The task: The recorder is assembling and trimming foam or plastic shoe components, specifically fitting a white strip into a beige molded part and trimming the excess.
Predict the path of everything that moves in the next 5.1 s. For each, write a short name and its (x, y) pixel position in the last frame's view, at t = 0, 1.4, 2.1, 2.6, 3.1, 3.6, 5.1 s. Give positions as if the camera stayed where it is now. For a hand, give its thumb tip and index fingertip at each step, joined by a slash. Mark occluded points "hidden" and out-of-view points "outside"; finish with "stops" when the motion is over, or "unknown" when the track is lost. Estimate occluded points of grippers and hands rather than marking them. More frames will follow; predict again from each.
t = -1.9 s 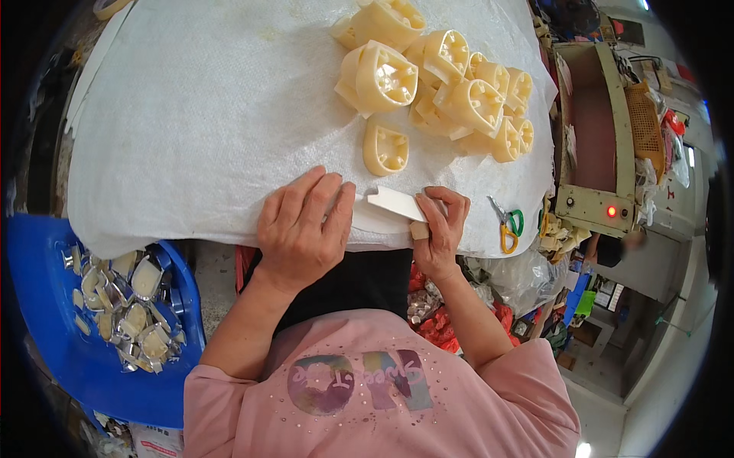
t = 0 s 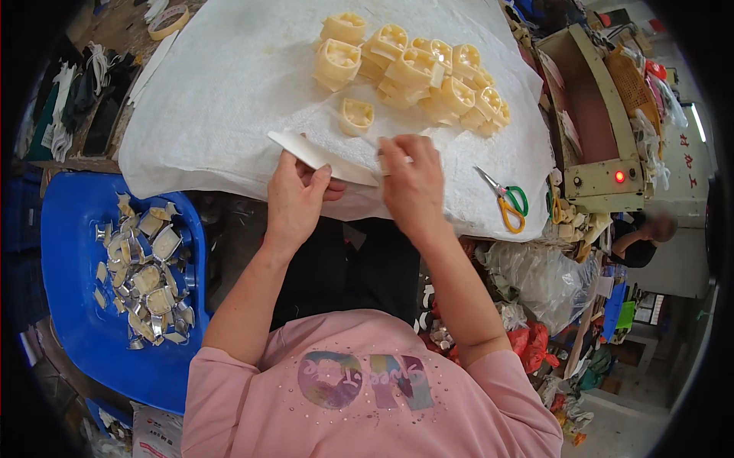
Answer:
beige molded plastic heel: (357, 117) (357, 117) (357, 117) (357, 117) (357, 117) (357, 117) (437, 189)
white strip with silver face: hidden hidden (382, 136) (396, 161) (382, 170) (313, 184) (350, 206)
stack of curved white strips: (327, 159) (300, 166) (318, 167) (311, 164) stops
left hand: (325, 161)/(316, 140) (297, 192)/(298, 183) (292, 189)/(304, 170) (284, 189)/(292, 165) (317, 199)/(321, 177) (301, 186)/(319, 160) (333, 197)/(355, 182)
right hand: (387, 164)/(384, 144) (337, 198)/(326, 175) (402, 171)/(404, 154) (411, 193)/(412, 179) (405, 206)/(407, 186) (379, 145)/(389, 120) (432, 204)/(446, 180)

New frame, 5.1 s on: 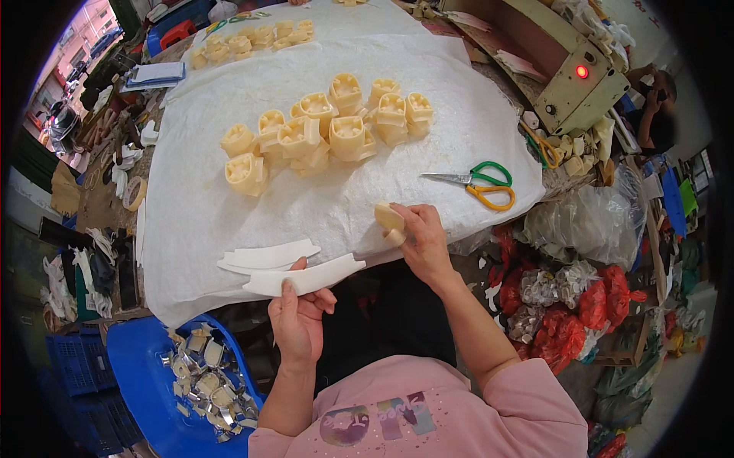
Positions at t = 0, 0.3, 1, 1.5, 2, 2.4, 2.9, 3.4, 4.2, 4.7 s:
beige molded plastic heel: (389, 218) (423, 218) (348, 304) (350, 301) (351, 296) (344, 299) (350, 297) (349, 300) (348, 312) (348, 307)
white strip with silver face: (304, 278) (303, 270) (307, 292) (314, 293) (317, 290) (323, 299) (343, 290) (340, 299) stops
left hand: (281, 280)/(303, 256) (281, 275)/(300, 252) (303, 294)/(331, 268) (307, 298)/(332, 271) (295, 298)/(315, 276) (312, 301)/(326, 291) (330, 300)/(339, 290) (315, 303)/(328, 279) (340, 304)/(360, 290) (338, 313)/(330, 306)
right hand: (398, 232)/(392, 206) (420, 232)/(436, 196) (361, 296)/(351, 291) (359, 295)/(355, 287) (362, 297)/(360, 284) (365, 310)/(344, 305) (362, 312)/(354, 306) (365, 306)/(351, 300) (367, 321)/(351, 314) (364, 312)/(354, 302)

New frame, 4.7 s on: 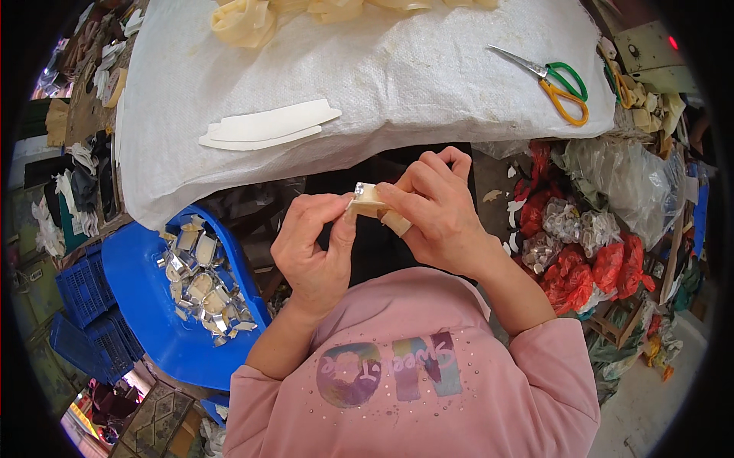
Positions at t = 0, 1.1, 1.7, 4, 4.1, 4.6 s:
beige molded plastic heel: (369, 203) (380, 212) (379, 237) (362, 215) (376, 213) (393, 218)
white strip with silver face: (360, 191) (365, 198) hidden (402, 172) (410, 180) (409, 185)
left hand: (355, 211)/(346, 201) (362, 217)/(362, 203) (373, 208)/(359, 222) (372, 239)/(352, 242) (379, 237)/(363, 243) (387, 230)/(378, 238)
right hand: (391, 212)/(380, 197) (400, 215)/(384, 195) (407, 232)/(385, 227) (418, 207)/(421, 183) (442, 189)/(423, 174) (441, 190)/(418, 173)

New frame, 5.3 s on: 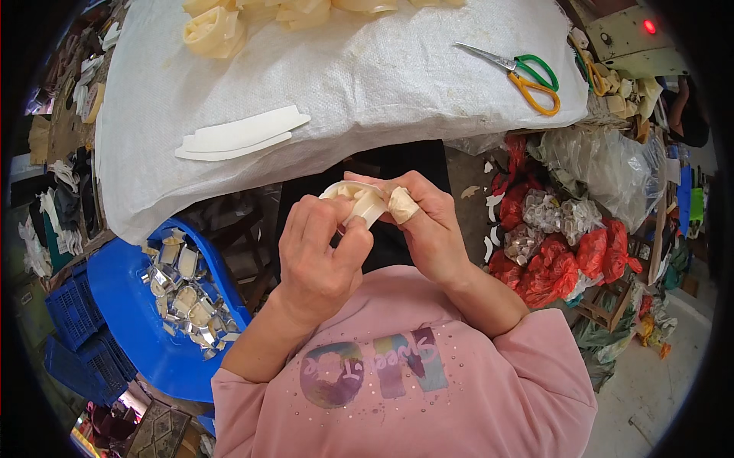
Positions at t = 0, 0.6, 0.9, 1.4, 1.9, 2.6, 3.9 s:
beige molded plastic heel: (359, 206) (371, 219) (363, 212) (348, 193) (352, 191) (358, 193) (376, 219)
white strip with silver face: (358, 184) (372, 192) (365, 187) (362, 184) (360, 177) (360, 178) (348, 212)
left hand: (356, 229)/(354, 231) (370, 234)/(357, 240) (360, 228)/(355, 236) (349, 208)/(339, 210) (351, 206)/(339, 207) (356, 203)/(342, 206) (372, 216)/(362, 210)
right hand: (389, 191)/(367, 194) (384, 228)/(354, 170) (370, 228)/(343, 174) (396, 170)/(375, 127) (377, 189)/(374, 175) (383, 191)/(375, 182) (374, 187)/(386, 188)

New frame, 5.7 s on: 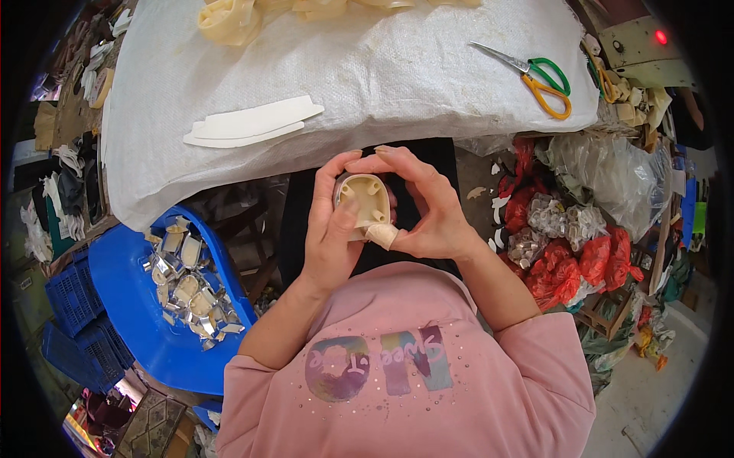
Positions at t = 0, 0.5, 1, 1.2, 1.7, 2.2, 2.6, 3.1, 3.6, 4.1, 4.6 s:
beige molded plastic heel: (364, 205) (363, 216) (377, 222) (372, 216) (351, 200) (362, 204) (364, 203) (376, 211) (381, 225) (374, 218) (331, 194)
white strip with silver face: (341, 182) (349, 188) (363, 185) (365, 184) (349, 170) (355, 173) (356, 176) (352, 196) (359, 206) (354, 189) (321, 160)
left hand: (347, 192)/(363, 155) (353, 186)/(369, 156) (343, 184)/(368, 153) (344, 178)/(349, 154) (313, 169)/(342, 147) (330, 182)/(349, 165) (331, 180)/(358, 167) (379, 222)/(357, 156) (376, 217)/(371, 164) (351, 182)/(362, 158) (265, 171)/(322, 138)
right hand: (369, 228)/(372, 151) (370, 229)/(362, 167) (367, 191)/(352, 188) (369, 196)/(345, 178) (373, 195)/(344, 153) (370, 193)/(349, 166) (369, 196)/(348, 168) (378, 169)/(364, 175) (369, 194)/(360, 191) (374, 186)/(351, 178) (414, 426)/(393, 410)

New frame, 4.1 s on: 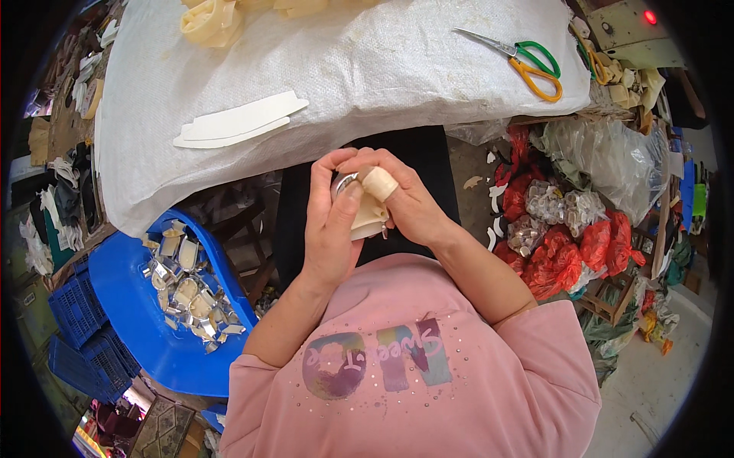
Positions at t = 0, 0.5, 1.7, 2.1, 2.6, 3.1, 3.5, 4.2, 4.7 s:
beige molded plastic heel: (365, 210) (320, 188) (337, 195) (352, 186) (362, 200) (363, 207) (366, 203) (359, 187) (361, 182)
white strip with silver face: (343, 182) (308, 154) (330, 164) (349, 172) (361, 172) (354, 180) (360, 170) (366, 157) (363, 146)
left hand: (338, 175)/(350, 151) (253, 169)/(308, 132) (274, 174)/(314, 141) (385, 248)/(330, 142) (347, 220)/(343, 166) (362, 220)/(347, 180) (374, 213)/(349, 186) (369, 195)/(338, 164) (370, 200)/(361, 156)
right hand: (363, 177)/(339, 170) (409, 421)/(385, 405) (349, 209)/(333, 156) (352, 202)/(347, 160) (385, 150)/(370, 157) (369, 172)/(360, 173) (380, 169)/(361, 160) (358, 196)/(360, 142) (379, 169)/(361, 144)

